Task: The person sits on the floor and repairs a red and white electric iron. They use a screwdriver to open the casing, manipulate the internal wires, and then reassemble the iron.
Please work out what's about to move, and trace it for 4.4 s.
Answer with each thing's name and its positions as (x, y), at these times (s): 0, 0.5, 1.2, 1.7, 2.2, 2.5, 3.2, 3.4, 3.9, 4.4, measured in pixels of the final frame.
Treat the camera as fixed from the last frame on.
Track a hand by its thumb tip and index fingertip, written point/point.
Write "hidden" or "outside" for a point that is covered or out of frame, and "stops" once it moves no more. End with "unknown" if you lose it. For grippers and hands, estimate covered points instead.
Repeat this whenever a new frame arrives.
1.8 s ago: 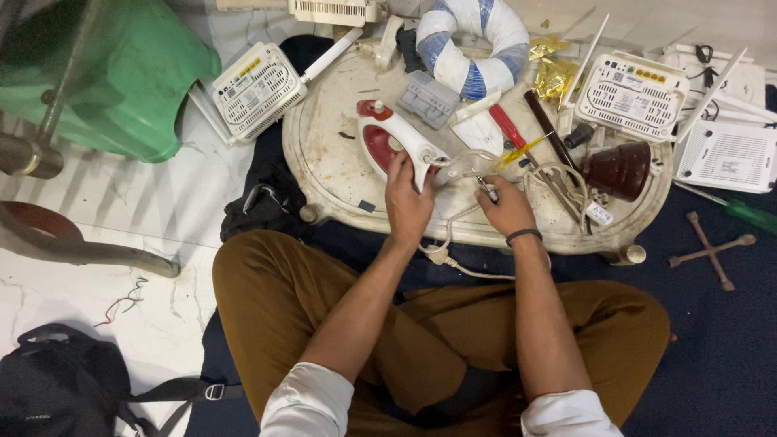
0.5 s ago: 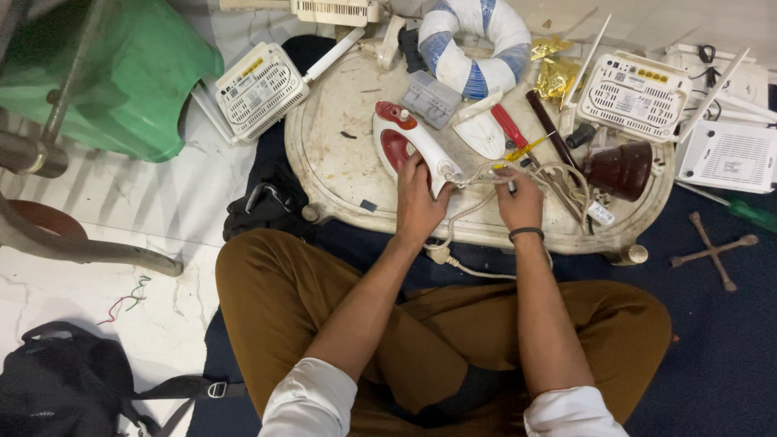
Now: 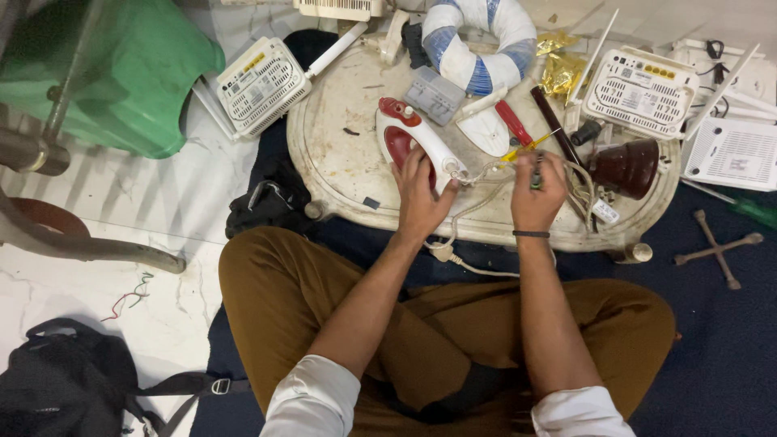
red and white electric iron: (416, 143) (430, 144) (502, 145) (496, 148) (424, 171) (415, 167) (426, 174) stops
small black and green screwdriver: (537, 174) (473, 151) (553, 154) (546, 163) (460, 170) (447, 159) (454, 108) (455, 112) (467, 134) (472, 116)
clear plastic screwdriver bit case: (433, 95) (433, 95) (433, 95) (433, 95) (433, 95) (433, 95) (434, 99) (427, 108) (434, 113) (433, 111)
left hand: (456, 183)/(434, 150) (455, 203)/(451, 157) (459, 174)/(458, 167) (398, 164)/(405, 159) (394, 158)/(387, 157) (401, 162)/(378, 151) (410, 167)/(401, 133) stops
right hand: (525, 157)/(526, 157) (451, 166)/(460, 151) (519, 162)/(519, 151) (514, 157)/(514, 149) (435, 188)/(439, 176) (425, 177)/(429, 163) (449, 126)/(454, 104) (456, 116)/(453, 103) (467, 129)/(462, 113) (461, 110)/(462, 99)

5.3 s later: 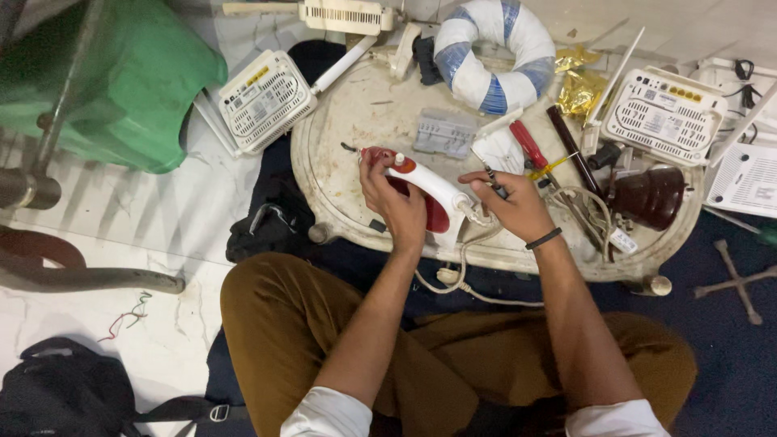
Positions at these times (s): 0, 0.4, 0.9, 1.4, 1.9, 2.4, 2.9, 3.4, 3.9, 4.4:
red and white electric iron: (420, 192) (421, 193) (420, 191) (423, 191) (423, 191) (423, 190) (424, 190) (424, 191) (430, 187) (437, 186)
small black and green screwdriver: (497, 185) (516, 183) (516, 178) (511, 176) (508, 174) (511, 186) (512, 192) (497, 184) (504, 178) (510, 177)
left hand: (413, 179)/(388, 160) (411, 180)/(387, 159) (409, 178)/(388, 159) (412, 177)/(389, 160) (410, 182)/(391, 158) (411, 180)/(392, 157) (411, 179)/(391, 156) (411, 178)/(391, 157) (422, 182)/(403, 146) (418, 184)/(395, 143)
right hand: (473, 187)/(463, 182) (501, 186)/(509, 175) (505, 183)/(524, 162) (500, 180)/(516, 158) (494, 180)/(518, 162) (491, 186)/(492, 180) (491, 208)/(498, 201) (480, 199)/(497, 197) (493, 186)/(504, 181) (496, 182)/(506, 179)

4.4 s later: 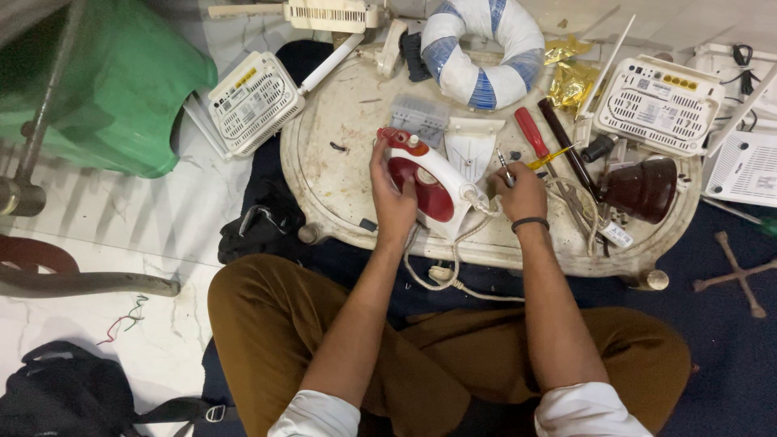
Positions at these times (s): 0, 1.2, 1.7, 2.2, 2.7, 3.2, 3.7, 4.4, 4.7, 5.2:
small black and green screwdriver: (506, 171) (485, 213) (394, 272) (395, 270) (393, 266) (393, 267) (401, 255) (392, 257) (394, 258) (396, 264)
left hand: (410, 180)/(384, 139) (398, 181)/(388, 166) (375, 178)/(368, 164) (380, 177)/(377, 162) (385, 177)/(380, 163) stops
right hand: (492, 177)/(503, 174) (458, 206)/(466, 200) (408, 281)/(407, 272) (410, 271)/(409, 268) (409, 261)/(409, 260) (408, 261)/(411, 262) (411, 263)/(402, 249) (406, 254)/(406, 254) (406, 260)/(408, 257) (407, 267)/(409, 264)

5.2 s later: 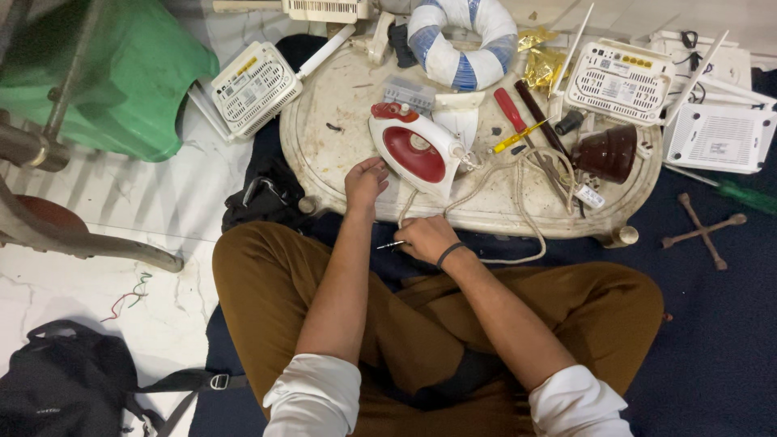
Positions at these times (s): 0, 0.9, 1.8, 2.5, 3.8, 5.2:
small black and green screwdriver: (393, 244) (386, 254) (431, 194) (452, 189) (489, 186) (459, 181)
left hand: (378, 167)/(379, 159) (379, 169)/(378, 160) (416, 179)/(416, 185) (377, 167)/(375, 162) (457, 203)/(449, 167) (429, 179)/(419, 145)
right hand: (404, 247)/(406, 244) (399, 256)/(399, 250) (416, 191)/(420, 183) (431, 188)/(432, 181) (471, 187)/(475, 185) (441, 169)/(445, 161)

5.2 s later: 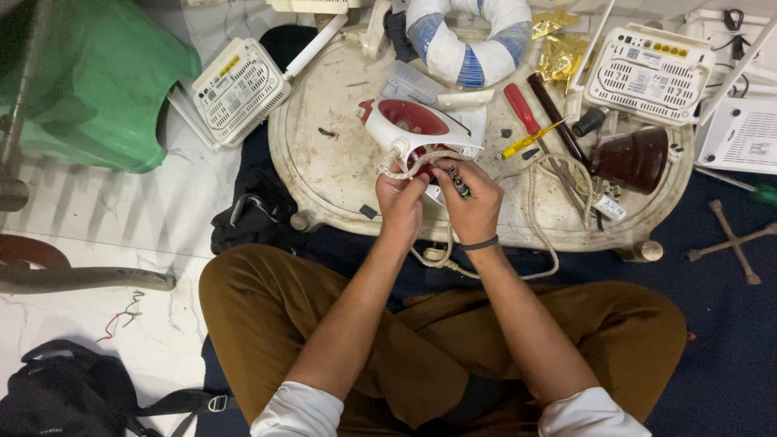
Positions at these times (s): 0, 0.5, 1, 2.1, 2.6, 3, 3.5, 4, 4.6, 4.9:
left hand: (426, 178)/(414, 139) (426, 177)/(416, 139) (425, 176)/(417, 142) (427, 173)/(426, 155) (426, 170)/(427, 155) (425, 172)/(423, 153) (427, 171)/(423, 151) (426, 170)/(424, 154) (431, 166)/(429, 151) (431, 162)/(431, 151)

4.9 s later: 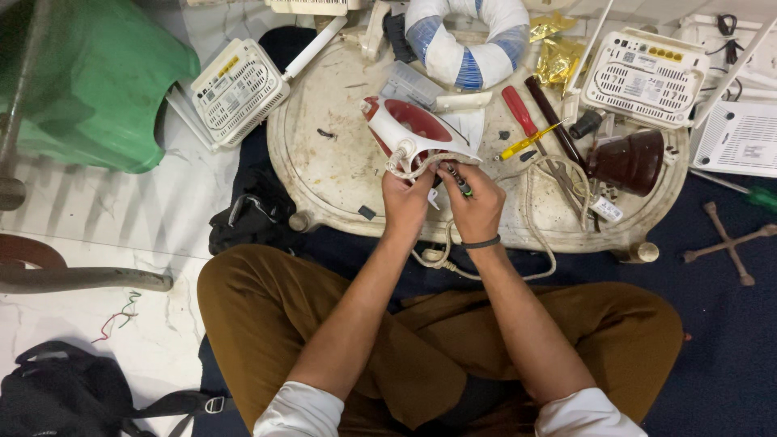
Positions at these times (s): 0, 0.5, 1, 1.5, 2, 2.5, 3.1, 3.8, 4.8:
red and white electric iron: (414, 134) (413, 130) (397, 125) (399, 124) stops
left hand: (433, 163)/(433, 152) (430, 163)/(424, 143) (413, 151)/(399, 127) (414, 153)/(400, 128) (416, 153)/(404, 129) (418, 156)/(413, 139) (419, 158)/(414, 143) (420, 164)/(420, 146) (420, 163)/(412, 138)
right hand: (444, 171)/(452, 163) (439, 175)/(450, 163) (436, 186)/(436, 173) (443, 178)/(442, 167) (443, 179)/(440, 168) (444, 180)/(443, 171) (442, 185)/(444, 183) (439, 193)/(441, 179) (447, 186)/(452, 175)

